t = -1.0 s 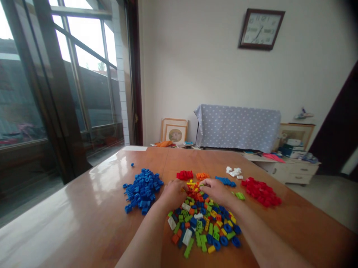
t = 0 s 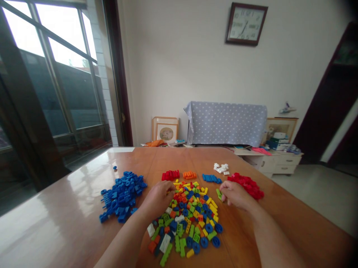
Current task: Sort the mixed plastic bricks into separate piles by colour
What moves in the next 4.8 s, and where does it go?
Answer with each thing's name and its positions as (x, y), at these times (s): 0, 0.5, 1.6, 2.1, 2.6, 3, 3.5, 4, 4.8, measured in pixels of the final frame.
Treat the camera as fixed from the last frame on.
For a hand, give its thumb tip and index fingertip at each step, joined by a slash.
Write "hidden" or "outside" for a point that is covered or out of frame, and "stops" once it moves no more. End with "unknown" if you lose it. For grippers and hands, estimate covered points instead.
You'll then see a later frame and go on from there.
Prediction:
lime green brick: hidden hidden hidden hidden hidden hidden hidden (192, 199) (229, 191)
left hand: (172, 192)/(175, 194) (182, 198)/(185, 197) (183, 196)/(184, 198) (164, 184)/(165, 187) (166, 197)/(170, 189) (165, 197)/(168, 193) (175, 190)/(177, 188) (191, 204)/(194, 191) (183, 194)/(184, 194)
right hand: (221, 189)/(220, 193) (200, 193)/(197, 192) (225, 183)/(224, 185) (218, 193)/(217, 191) unknown

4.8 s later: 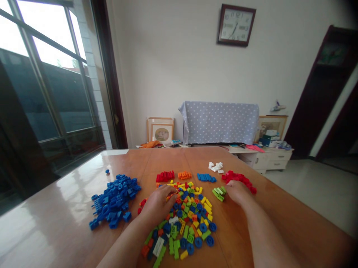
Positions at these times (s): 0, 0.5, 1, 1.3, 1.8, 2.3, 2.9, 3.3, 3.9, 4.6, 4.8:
lime green brick: hidden hidden hidden hidden hidden hidden hidden hidden (183, 207) (223, 189) (222, 189)
left hand: (176, 195)/(177, 195) (175, 194)/(176, 194) (172, 191)/(173, 193) (168, 191)/(170, 189) (170, 198)/(173, 195) (183, 213)/(182, 197) (173, 200)/(176, 197) (171, 197)/(177, 190) (172, 197)/(177, 193) (172, 195)/(175, 192) (172, 195)/(174, 193)

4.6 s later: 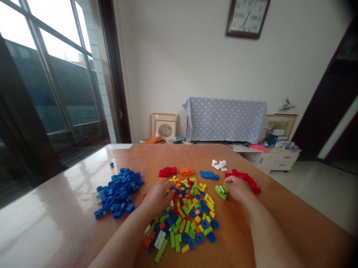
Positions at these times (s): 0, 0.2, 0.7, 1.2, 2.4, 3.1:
left hand: (175, 190)/(177, 187) (174, 190)/(177, 188) (174, 191)/(177, 189) (174, 191)/(177, 189) (169, 186)/(173, 185) (170, 199)/(176, 199)
right hand: (227, 185)/(225, 183) (226, 185)/(224, 185) (225, 186)/(222, 186) (224, 182)/(223, 182) (186, 201)/(182, 198) (199, 201)/(200, 203)

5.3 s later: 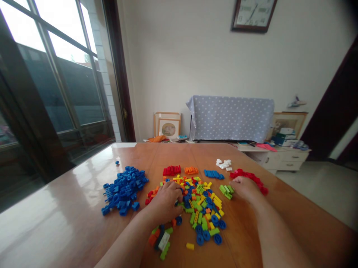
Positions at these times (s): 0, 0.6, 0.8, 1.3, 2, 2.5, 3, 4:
left hand: (179, 209)/(181, 204) (179, 211)/(181, 205) (180, 211)/(181, 205) (182, 206)/(181, 203) (187, 204)/(192, 195) (181, 199)/(187, 195) stops

